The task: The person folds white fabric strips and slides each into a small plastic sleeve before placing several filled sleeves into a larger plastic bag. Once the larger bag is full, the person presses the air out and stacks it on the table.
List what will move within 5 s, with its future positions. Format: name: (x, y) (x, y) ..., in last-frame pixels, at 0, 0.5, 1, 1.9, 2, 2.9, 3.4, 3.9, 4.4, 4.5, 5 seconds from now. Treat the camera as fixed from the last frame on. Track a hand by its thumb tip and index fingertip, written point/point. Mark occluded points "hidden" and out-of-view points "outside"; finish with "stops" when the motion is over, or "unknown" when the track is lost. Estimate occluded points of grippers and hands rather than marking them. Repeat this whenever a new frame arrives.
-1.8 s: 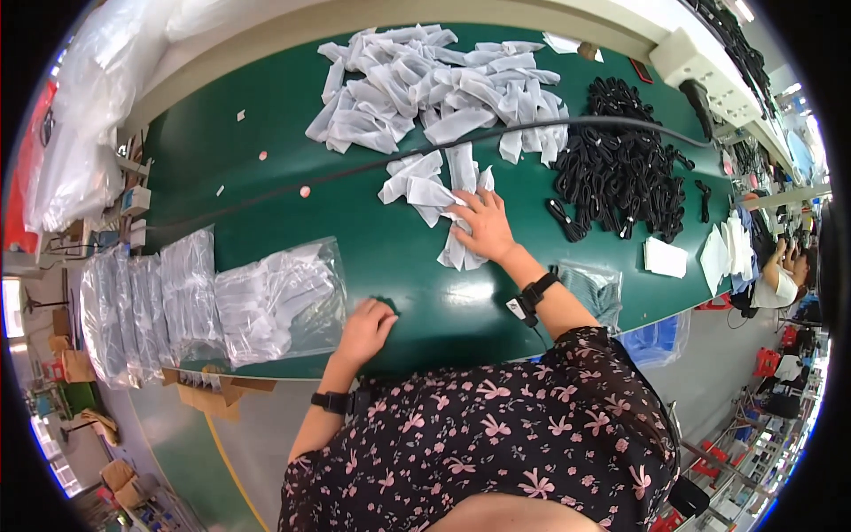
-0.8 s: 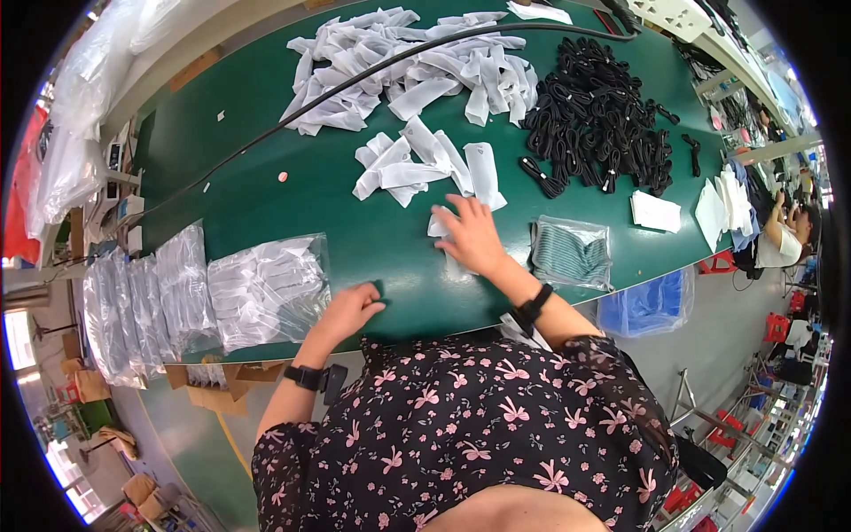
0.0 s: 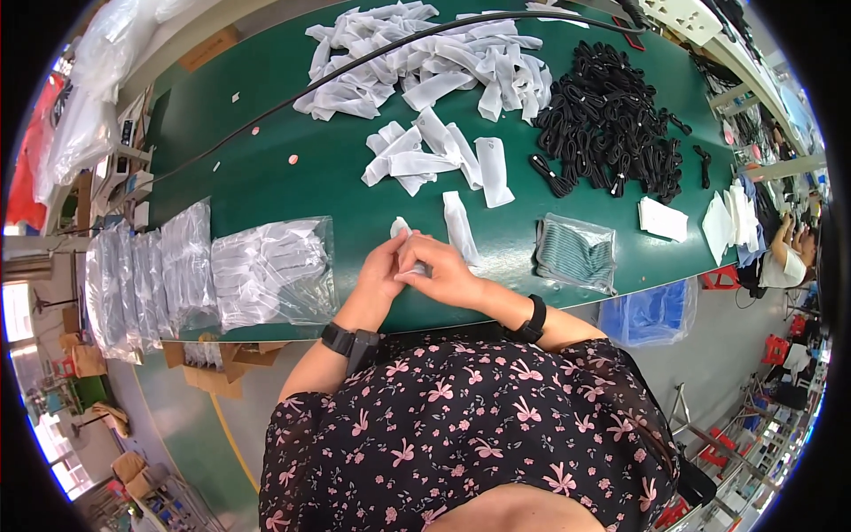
white filled sleeve: (407, 243) (386, 251) (392, 280) (423, 292) (423, 294) (434, 284) stops
white filled sleeve: (460, 227) (460, 227) (459, 226) (416, 242) (416, 241) (438, 272) stops
white filled sleeve: (493, 172) (493, 172) (493, 172) (493, 172) (493, 172) (502, 173) (411, 230) (432, 258) (439, 259) stops
white filled sleeve: (423, 164) (423, 164) (423, 164) (423, 164) (423, 164) (423, 164) (423, 164) (423, 164) (442, 156) (458, 177) (411, 224)
left hand: (392, 227)/(408, 231) (376, 231)/(385, 231) (399, 257)/(405, 254) (420, 297)/(430, 283) (421, 298)/(430, 284) (425, 289)/(435, 262) (431, 301)/(444, 277) (426, 288)/(436, 264) (428, 289)/(439, 258) stops
right hand: (398, 275)/(406, 266) (408, 272)/(408, 264) (450, 195)/(454, 190) (441, 259)/(447, 242) (441, 258)/(447, 241) (508, 178)/(509, 168) (440, 226)/(445, 207) (444, 239)/(445, 223) (449, 179)/(450, 168) (456, 176)/(454, 169) (414, 202)/(413, 189)

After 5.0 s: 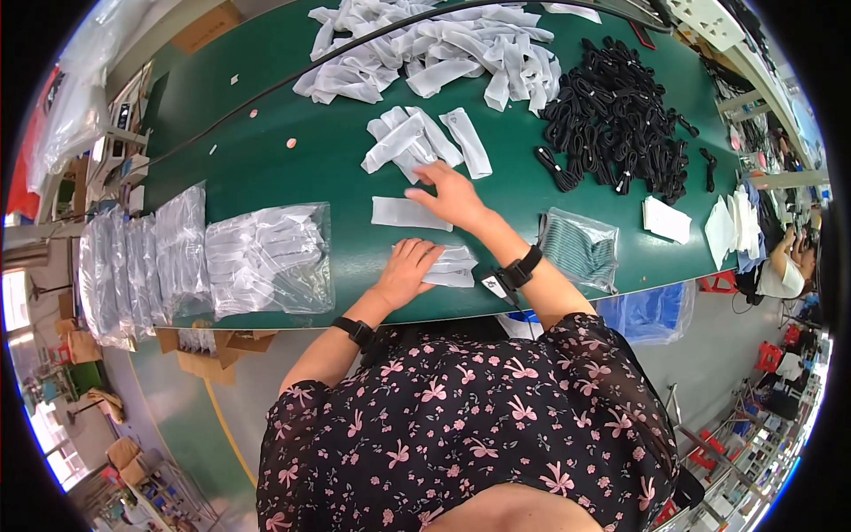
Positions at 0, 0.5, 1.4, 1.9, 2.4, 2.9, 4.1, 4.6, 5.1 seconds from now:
white filled sleeve: (439, 279) (439, 279) (439, 279) (439, 279) (428, 267) (421, 269) (374, 271) (319, 274) (310, 284)
white filled sleeve: (441, 266) (441, 266) (441, 266) (441, 266) (429, 257) (421, 256) (374, 259) (324, 261) (317, 274)
white filled sleeve: (443, 254) (443, 254) (443, 254) (443, 254) (429, 246) (420, 243) (376, 247) (332, 248) (326, 264)
white filled sleeve: (411, 213) (411, 236) (433, 238) (433, 238) (424, 233) (420, 230) (378, 235) (343, 232) (339, 251)
white filled sleeve: (392, 144) (392, 144) (413, 181) (414, 218) (418, 215) (416, 214) (371, 231) (335, 227) (327, 249)
left hand: (431, 284)/(442, 248) (428, 280)/(437, 245) (430, 283)/(434, 239) (429, 280)/(432, 235) (429, 273)/(425, 234) (398, 214)/(392, 215) (329, 287)/(315, 286) (315, 280)/(310, 283) (310, 281)/(304, 285)
right hand: (415, 190)/(414, 176) (438, 228)/(431, 215) (429, 206)/(428, 188) (440, 256)/(431, 214) (446, 278)/(435, 220) (446, 274)/(436, 220) (411, 266)/(395, 231) (365, 244)/(350, 244) (361, 255)/(346, 252)

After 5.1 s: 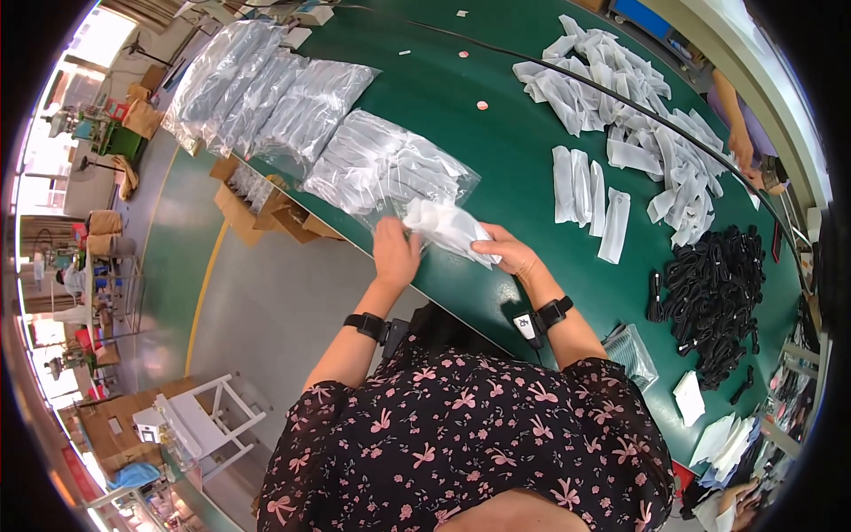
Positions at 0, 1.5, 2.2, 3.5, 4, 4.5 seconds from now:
white filled sleeve: (564, 185) (564, 185) (564, 185) (583, 228) (529, 262) (492, 269)
left hand: (410, 227)/(403, 226) (412, 245)/(406, 242) (393, 239)/(388, 240) (500, 269)/(499, 266) (495, 249)/(507, 252) (478, 274)/(483, 264)
right hand: (474, 243)/(458, 228) (398, 239)/(400, 205) (374, 241)/(369, 207) (550, 221)/(547, 214) (486, 256)/(495, 243) (559, 169)/(562, 171)

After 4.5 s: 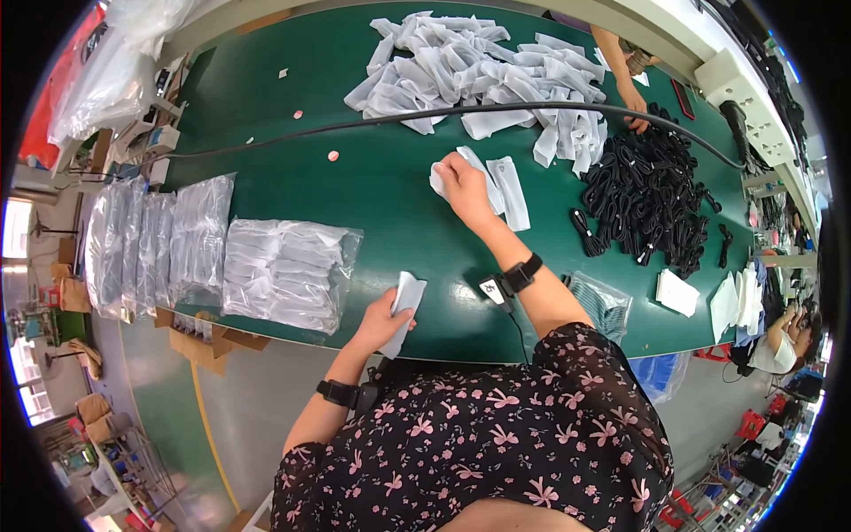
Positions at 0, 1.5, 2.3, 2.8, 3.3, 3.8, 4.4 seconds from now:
white filled sleeve: (403, 313) (477, 314) stops
white filled sleeve: (444, 182) (479, 304) stops
white filled sleeve: (484, 180) (493, 224) (462, 283) (480, 295) stops
white filled sleeve: (509, 193) (509, 193) (509, 193) (489, 236) (442, 261) (481, 284) (481, 284)
left hand: (410, 307)/(411, 296) (444, 310)/(452, 282) (455, 316)/(461, 293) (465, 327)/(472, 288) (467, 327)/(469, 291) (463, 325)/(464, 292) (464, 321)/(470, 277)
right hand: (430, 174)/(436, 173) (493, 205)/(502, 208) (507, 246)/(509, 228) (490, 211)/(499, 203) (468, 274)/(474, 258) (547, 165)/(545, 151) (544, 153)/(542, 147)

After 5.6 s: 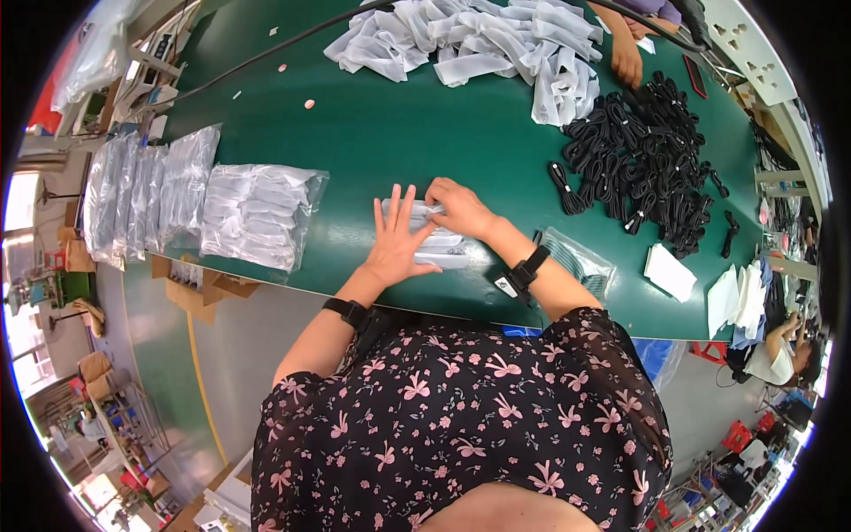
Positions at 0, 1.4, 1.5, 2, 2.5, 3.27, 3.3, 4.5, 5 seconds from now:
white filled sleeve: (436, 261) (436, 261) (436, 261) (436, 261) (430, 265) (325, 253) (319, 252) hidden hidden
white filled sleeve: (437, 250) (437, 250) (437, 250) (437, 250) (432, 256) (323, 243) (317, 242) hidden hidden
white filled sleeve: (439, 241) (439, 241) (439, 241) (439, 241) (434, 248) (321, 232) (315, 232) hidden hidden
white filled sleeve: (433, 230) (433, 230) (433, 230) (433, 230) (431, 238) (316, 224) (310, 223) hidden hidden
white filled sleeve: (412, 211) (440, 226) (440, 226) (440, 226) (434, 230) (323, 214) (316, 214) hidden hidden
white filled sleeve: hidden (421, 158) (418, 169) (429, 202) (435, 220) (327, 205) (321, 205) hidden hidden
left hand: (436, 269)/(435, 221) (440, 274)/(443, 226) (442, 273)/(445, 224) (439, 273)/(441, 223) (434, 273)/(440, 226) (299, 230)/(293, 224) (297, 230)/(292, 224) (298, 222)/(297, 224) (321, 233)/(319, 229)
right hand: (431, 215)/(432, 201) (415, 157)/(422, 154) (408, 168)/(415, 161) (451, 218)/(458, 198) (444, 277)/(442, 225) (363, 254)/(342, 209) (355, 254)/(333, 209) (466, 109)/(487, 79) (528, 94)/(543, 74)

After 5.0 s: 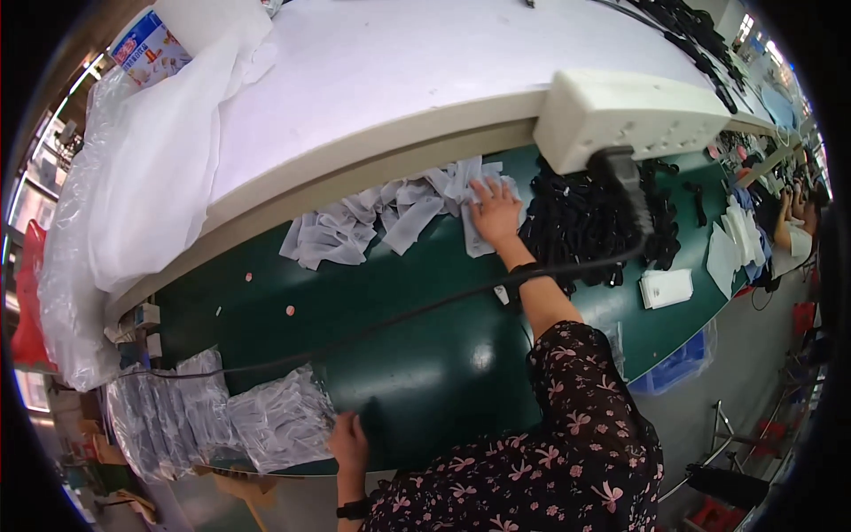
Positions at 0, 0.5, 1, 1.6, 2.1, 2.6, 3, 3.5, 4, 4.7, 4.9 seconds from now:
white filled sleeve: hidden (426, 317) (403, 410) (398, 424) (411, 435) (412, 439) (410, 438) (418, 432) stops
white filled sleeve: hidden hidden (432, 344) (447, 315) (423, 380) (405, 375) (405, 368) (419, 405) (428, 411) stops
white filled sleeve: (473, 230) (411, 318) (401, 338) (401, 338) (401, 338) (401, 338) (401, 338) (401, 335) (401, 396) (421, 398) (421, 398)
white filled sleeve: hidden (422, 288) (408, 352) (408, 352) (408, 352) (408, 352) (408, 352) (408, 352) (408, 352) (400, 363) (410, 391)
white filled sleeve: hidden (447, 283) (438, 325) stops
white filled sleeve: hidden (482, 316) (455, 355) stops
left hand: (353, 418)/(350, 415) (370, 407)/(368, 400) (415, 391)/(438, 398) (392, 395)/(408, 395) (425, 429)/(419, 417) (428, 432)/(423, 421) (428, 433)/(427, 423) (423, 419)/(424, 408) (424, 420)/(428, 401) stops
right hand: (471, 208)/(475, 182) (440, 315)/(433, 299) (415, 388)/(418, 383) (460, 305)/(454, 299) (420, 368)/(420, 363) (410, 361)/(418, 351) (422, 381)/(430, 369) (423, 376)/(424, 362) (435, 386)/(427, 375) (436, 343)/(438, 329) (426, 346)/(425, 329)

